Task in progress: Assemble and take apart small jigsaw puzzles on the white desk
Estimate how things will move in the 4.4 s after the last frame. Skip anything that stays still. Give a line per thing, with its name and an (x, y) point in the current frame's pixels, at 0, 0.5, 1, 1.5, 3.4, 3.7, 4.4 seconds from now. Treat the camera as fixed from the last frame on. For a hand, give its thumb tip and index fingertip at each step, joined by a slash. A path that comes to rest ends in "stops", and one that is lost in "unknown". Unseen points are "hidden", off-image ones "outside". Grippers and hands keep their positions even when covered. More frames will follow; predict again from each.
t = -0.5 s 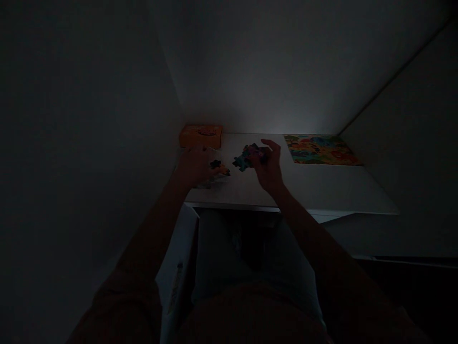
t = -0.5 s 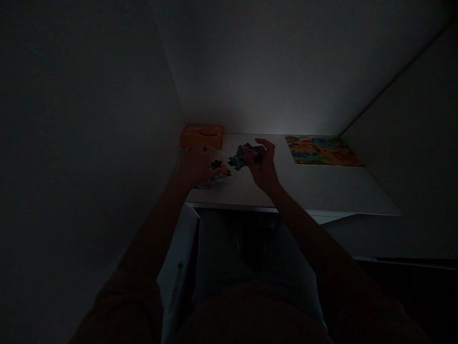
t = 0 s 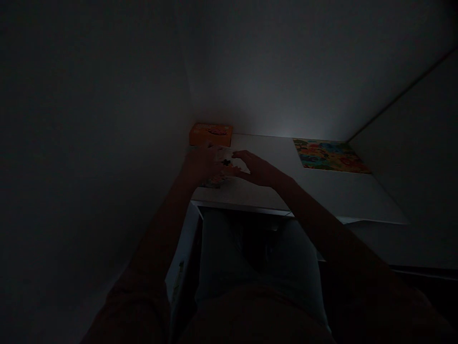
orange cardboard puzzle box: (211, 135) (211, 135) (211, 135) (211, 135) (257, 137) (255, 137) (259, 129)
clear plastic bag of puzzle pieces: (223, 172) (220, 171) (254, 158) (205, 158) (204, 164) stops
left hand: (222, 163)/(222, 150) (194, 167)/(194, 166) (204, 178)/(199, 177) (214, 182)/(193, 172) (256, 170)/(239, 157) (256, 154)/(246, 142) (247, 146)/(244, 140)
right hand: (232, 176)/(229, 160) (235, 174)/(234, 170) (248, 135)/(247, 138) (201, 150)/(202, 149) (313, 143)/(310, 139) (310, 147)/(301, 145) (290, 155)/(286, 154)

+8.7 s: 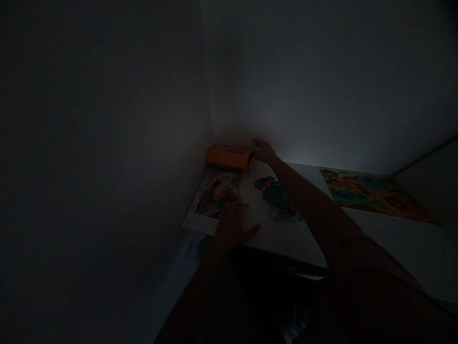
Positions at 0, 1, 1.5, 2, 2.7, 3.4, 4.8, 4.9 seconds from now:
pile of teal puzzle pieces: (276, 198) (287, 191) (288, 192) (287, 192) (286, 193) stops
left hand: (258, 226)/(249, 206) (299, 211)/(289, 189) (293, 209)/(283, 191) (290, 206)/(281, 189) (287, 204)/(278, 191) (273, 199)/(267, 192) (277, 228)/(273, 204) (283, 227)/(273, 200)

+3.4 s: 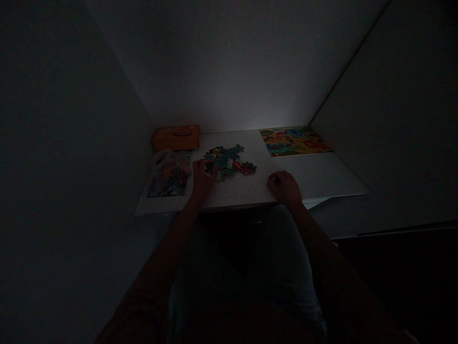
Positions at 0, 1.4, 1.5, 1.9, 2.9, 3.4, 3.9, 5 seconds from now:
clear plastic bag of puzzle pieces: (170, 172) (170, 172) (170, 172) (170, 172) (163, 178) (157, 155) (140, 148) (166, 164)
pile of teal puzzle pieces: (228, 161) (228, 161) (228, 161) (230, 153) (227, 147) stops
left hand: (216, 166)/(212, 162) (225, 189)/(218, 171) (230, 188)/(219, 168) (247, 161)/(233, 149) (161, 196)/(118, 192) (130, 134)/(135, 139) (111, 123)/(116, 132) (206, 182)/(188, 171)
right hand: (269, 181)/(270, 179) (271, 156)/(274, 153) (270, 156)/(274, 153) (269, 156)/(273, 155) (269, 158)/(273, 156) (257, 164)/(257, 163) (182, 168)/(181, 166) (258, 174)/(260, 162)

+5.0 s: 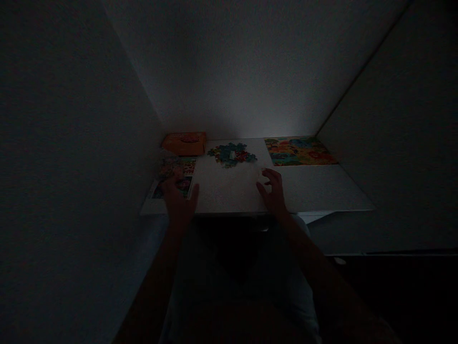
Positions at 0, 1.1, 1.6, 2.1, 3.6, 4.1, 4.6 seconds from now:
empty clear plastic bag: (250, 177) (240, 189) (233, 180) (232, 158) stops
colorful assembled animal jigsaw: (299, 151) (299, 151) (299, 151) (300, 150) (295, 181) stops
left hand: (207, 188)/(191, 177) (224, 180)/(222, 176) (232, 188)/(223, 172) (227, 190)/(222, 178) (225, 198)/(218, 186) stops
right hand: (258, 184)/(261, 172) (256, 193)/(263, 191) (248, 172)/(250, 179) (276, 163)/(275, 162) (281, 211)/(280, 208) (285, 191)/(286, 190) (289, 178)/(291, 179)

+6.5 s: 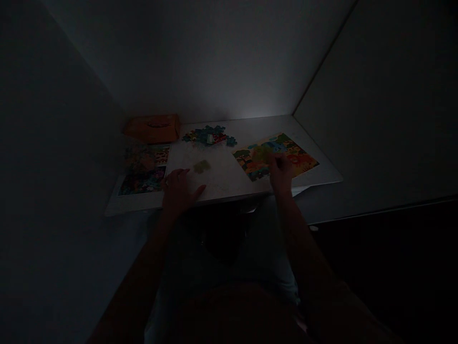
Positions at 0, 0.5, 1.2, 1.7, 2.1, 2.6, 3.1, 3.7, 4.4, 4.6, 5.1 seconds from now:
colorful assembled animal jigsaw: (276, 157) (274, 158) (275, 158) (277, 161) (285, 157) (283, 154) (283, 153) (279, 157) stops
green-backed jigsaw piece: (265, 155) (190, 165) stops
left hand: (201, 184)/(188, 170) (203, 184)/(188, 170) (257, 200)/(256, 180) (274, 195)/(264, 171) (277, 168)/(266, 155) (292, 184)/(287, 164) (294, 185)/(293, 167) (286, 184)/(286, 179) (276, 182)/(274, 169) (276, 180)/(275, 170) (268, 165)/(273, 157)
right hand: (267, 153)/(263, 160) (253, 180)/(255, 172) (273, 193)/(276, 176) (296, 190)/(305, 174) (306, 187)/(304, 178) (305, 184)/(302, 177) (309, 163)/(304, 158) (297, 182)/(295, 169) (307, 158)/(299, 155) (294, 166)/(288, 159) (286, 180)/(286, 168)

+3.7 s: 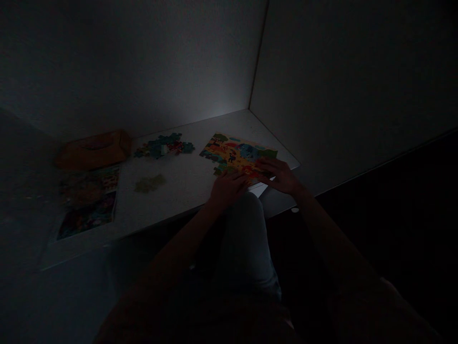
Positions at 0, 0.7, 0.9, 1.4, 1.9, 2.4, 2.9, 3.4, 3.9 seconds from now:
left hand: (247, 184)/(248, 177) (238, 183)/(235, 170) (239, 181)/(236, 171) (228, 167)/(232, 158) (224, 175)/(227, 166) (223, 173)/(225, 165) (219, 166)/(226, 160) (202, 158)/(205, 153) (210, 160)/(205, 153)
right hand: (259, 178)/(256, 165) (262, 153)/(257, 151) (253, 163)/(248, 157) (249, 178)/(248, 166) (252, 168)/(248, 159) (257, 155)/(259, 146) (256, 157)/(259, 143) (258, 155)/(261, 143) (227, 152)/(225, 150)

